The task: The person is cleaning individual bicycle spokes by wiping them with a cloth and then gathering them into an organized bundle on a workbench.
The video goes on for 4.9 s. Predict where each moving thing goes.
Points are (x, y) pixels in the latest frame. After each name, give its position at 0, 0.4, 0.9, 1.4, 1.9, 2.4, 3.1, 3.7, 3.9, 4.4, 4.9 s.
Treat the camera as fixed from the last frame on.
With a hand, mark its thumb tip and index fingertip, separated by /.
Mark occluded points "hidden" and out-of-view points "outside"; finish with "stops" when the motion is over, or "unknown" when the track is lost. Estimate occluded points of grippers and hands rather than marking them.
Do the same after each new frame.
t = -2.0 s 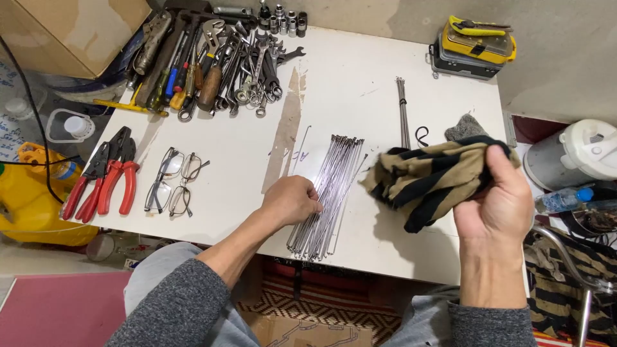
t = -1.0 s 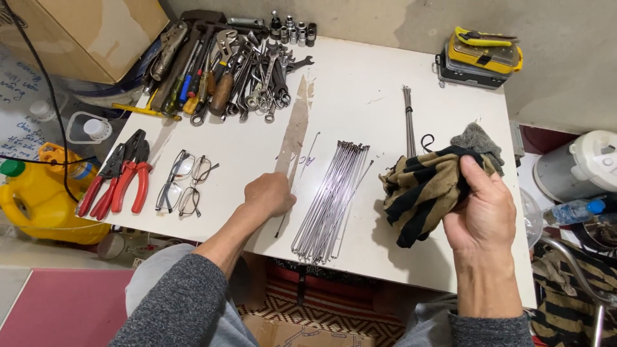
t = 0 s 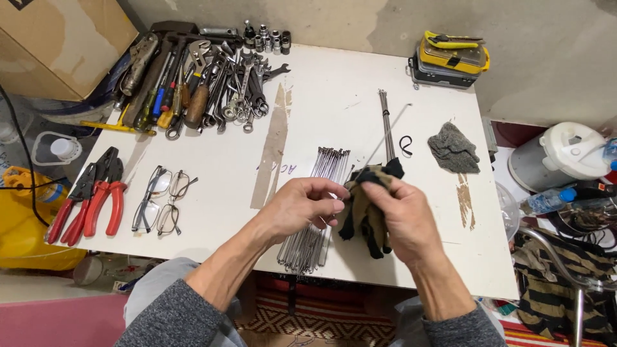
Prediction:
black and tan striped cloth: (371, 204) (379, 201) (393, 196) (366, 212) (399, 194) (367, 212) (394, 191) (393, 206) (394, 194) (395, 202) (394, 201)
single bicycle spoke: (364, 168) (381, 181) (364, 206) (381, 175) (370, 209) (378, 179) (360, 204) (362, 206) (366, 205) (362, 199) (366, 207)
left hand: (342, 205)/(347, 196) (340, 217)/(348, 210) (335, 231)/(339, 227) (350, 219)/(350, 213) (339, 235)/(346, 238) (346, 226)/(349, 222) (325, 237)/(327, 235) (320, 236)/(324, 235) (326, 240)/(331, 238) (329, 235)/(333, 233) (332, 235)/(339, 233)
right hand: (365, 189)/(364, 186) (389, 173)/(389, 168) (418, 167)/(419, 164) (361, 201)/(366, 197) (423, 166)/(425, 163) (362, 199)/(365, 197) (417, 166)/(414, 166) (425, 178)/(419, 175) (429, 176)/(426, 171) (428, 173)/(424, 167) (425, 170)/(424, 164)

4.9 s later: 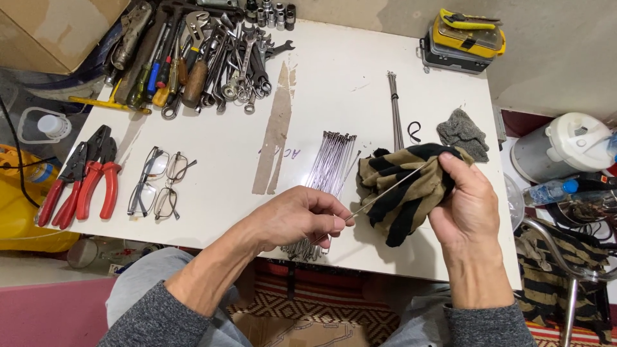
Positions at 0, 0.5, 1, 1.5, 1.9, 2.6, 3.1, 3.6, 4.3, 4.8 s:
black and tan striped cloth: (407, 189) (403, 190) (388, 198) (403, 189) (379, 201) (398, 192) (396, 192) (401, 192) (386, 196) (379, 179)
single bicycle spoke: (380, 196) (395, 184) (398, 171) (400, 180) (397, 162) (402, 177) (401, 177) (399, 182) (424, 155) (398, 185)
left hand: (342, 224)/(349, 222) (347, 221)/(353, 217) (359, 212)/(363, 205) (359, 225)/(359, 213) (362, 215)/(361, 204) (357, 217)/(368, 216) (359, 222)/(361, 219) (357, 230)/(356, 217) (359, 197)/(358, 185) (368, 176)/(376, 212)
right hand: (442, 157)/(440, 151) (432, 162)/(431, 160) (394, 173)/(395, 166) (435, 162)/(436, 159) (375, 190)/(377, 185) (418, 168)/(419, 159) (420, 167)/(421, 163) (431, 165)/(431, 161) (392, 173)/(397, 168) (376, 188)/(382, 181)

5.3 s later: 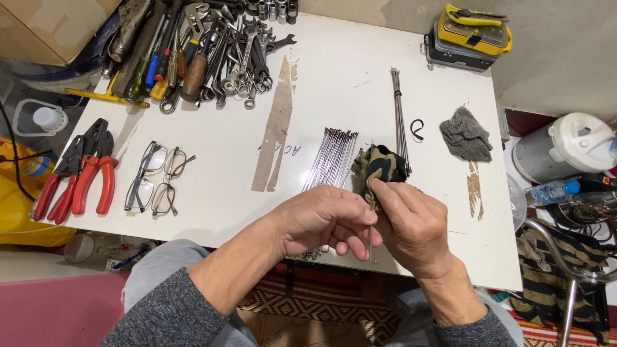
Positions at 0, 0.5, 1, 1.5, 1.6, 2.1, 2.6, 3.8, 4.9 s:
black and tan striped cloth: (380, 171) (389, 200) (379, 203) (406, 188) (413, 185) (417, 184) stops
single bicycle spoke: (371, 220) (381, 176) (387, 170) (396, 199) (393, 205) (387, 217) (388, 216) (385, 224) (386, 219)
left hand: (374, 218)/(375, 227) (368, 225)/(369, 225) (360, 220)/(369, 222) (356, 240)/(371, 242) (352, 245)/(367, 249) (356, 254)/(360, 256) (359, 251)/(355, 256) (358, 259)/(363, 266) (364, 253)/(353, 254)
right hand: (366, 200)/(370, 187) (397, 188)/(397, 173) (379, 189)/(383, 183) (441, 162)/(445, 154) (450, 159)/(451, 154) (460, 155)/(465, 162) (460, 157)/(455, 149) (457, 158)/(457, 158) (462, 158)/(468, 159)

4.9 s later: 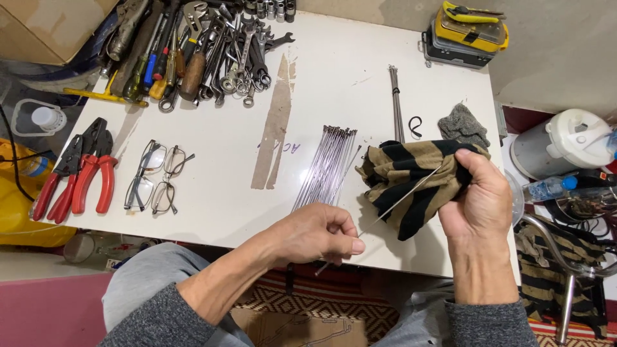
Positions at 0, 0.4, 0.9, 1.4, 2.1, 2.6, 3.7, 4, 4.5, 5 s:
black and tan striped cloth: (415, 183) (413, 186) (411, 186) (410, 187) (393, 194) (396, 192) (406, 186) (387, 193) (420, 192) (447, 199)
single bicycle spoke: (384, 214) (380, 218) (380, 218) (378, 216) (391, 185) (379, 205) (369, 215) (382, 189) (334, 174) hidden
left hand: (363, 249)/(351, 249) (360, 257)/(352, 255) (360, 253)/(354, 256) (362, 256)/(343, 249) (360, 218)/(367, 221) (357, 244)/(355, 235) (361, 246)/(345, 239) (357, 225)/(357, 230) (327, 207)/(317, 208) (324, 213)/(305, 206)
right hand: (458, 153)/(464, 153) (454, 155)/(456, 153) (452, 155)/(460, 157) (451, 156)/(460, 157) (405, 167)/(406, 157) (430, 160)/(429, 152) (439, 155)/(440, 151) (401, 176)/(401, 166) (450, 163)/(457, 158) (479, 170)/(483, 161)

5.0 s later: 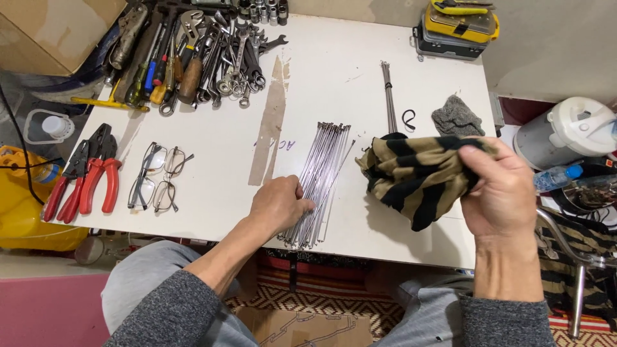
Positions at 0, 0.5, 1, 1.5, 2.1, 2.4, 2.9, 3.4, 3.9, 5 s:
black and tan striped cloth: (420, 176) (400, 186) stops
large bundle of bicycle spokes: (317, 186) (320, 186) (323, 187) (308, 175) (296, 170) (295, 172) (291, 152) (311, 137) (317, 155) (321, 164)
left hand: (319, 205)/(300, 199) (325, 208)/(299, 186) (329, 205)/(303, 182) (310, 186)/(302, 172) (293, 183)/(293, 172) (289, 176)/(290, 169) (296, 145)/(299, 151) (297, 118)/(275, 106) (351, 125)/(334, 142) (362, 169)/(344, 177)
right hand: (462, 154)/(466, 144) (429, 185)/(425, 172) (419, 176)/(420, 156) (389, 172)/(395, 156) (363, 181)/(368, 157) (336, 191)/(337, 152) (323, 181)/(324, 163) (309, 170)/(313, 172) (297, 178)/(307, 193) (290, 195)/(303, 207)

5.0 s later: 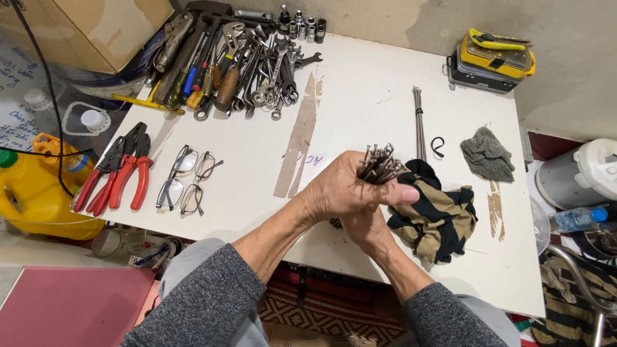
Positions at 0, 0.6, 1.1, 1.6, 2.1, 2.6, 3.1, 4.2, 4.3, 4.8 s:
left hand: (407, 197)/(385, 202) (403, 158)/(373, 179) (360, 127)/(395, 124) (399, 164)/(397, 179) (414, 177)/(406, 141) (389, 164)/(418, 162) (379, 146)/(419, 155) (369, 152)/(393, 167) (374, 156)/(406, 169) (382, 144)/(391, 183)
right hand: (322, 212)/(334, 226) (325, 224)/(342, 237) (328, 226)/(354, 240) (325, 220)/(345, 227) (323, 219)/(344, 227) (319, 219)/(339, 229) (314, 214)/(335, 226) (322, 225)/(346, 241) (324, 229)/(348, 245) (314, 233)/(322, 225)

